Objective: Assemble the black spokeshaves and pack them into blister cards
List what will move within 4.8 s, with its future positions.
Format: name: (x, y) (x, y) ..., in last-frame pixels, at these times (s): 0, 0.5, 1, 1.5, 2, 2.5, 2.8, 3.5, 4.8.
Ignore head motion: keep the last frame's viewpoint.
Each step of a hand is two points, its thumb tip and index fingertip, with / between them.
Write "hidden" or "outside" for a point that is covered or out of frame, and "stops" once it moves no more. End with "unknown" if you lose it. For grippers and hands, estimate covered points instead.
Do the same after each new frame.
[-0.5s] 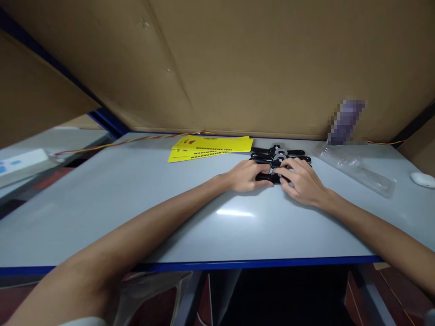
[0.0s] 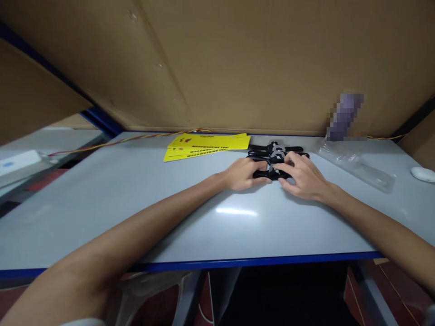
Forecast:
black spokeshave: (271, 174) (271, 175) (271, 173) (276, 174) (280, 174) (281, 175) (280, 175) stops
black cap iron with screw: hidden hidden hidden hidden hidden hidden hidden (277, 177) (282, 188)
left hand: (271, 179)/(259, 177) (270, 180)/(259, 177) (270, 179)/(258, 176) (269, 178)/(276, 165) (269, 178)/(279, 176) (268, 178)/(273, 175) (269, 178)/(279, 171) (269, 178)/(281, 170) (281, 158)/(275, 163)
right hand: (279, 180)/(273, 173) (279, 182)/(271, 172) (284, 178)/(278, 174) (286, 178)/(276, 169) (293, 178)/(290, 175) (292, 178)/(290, 174) (292, 178)/(289, 174) (282, 176)/(280, 173) (286, 168)/(283, 166)

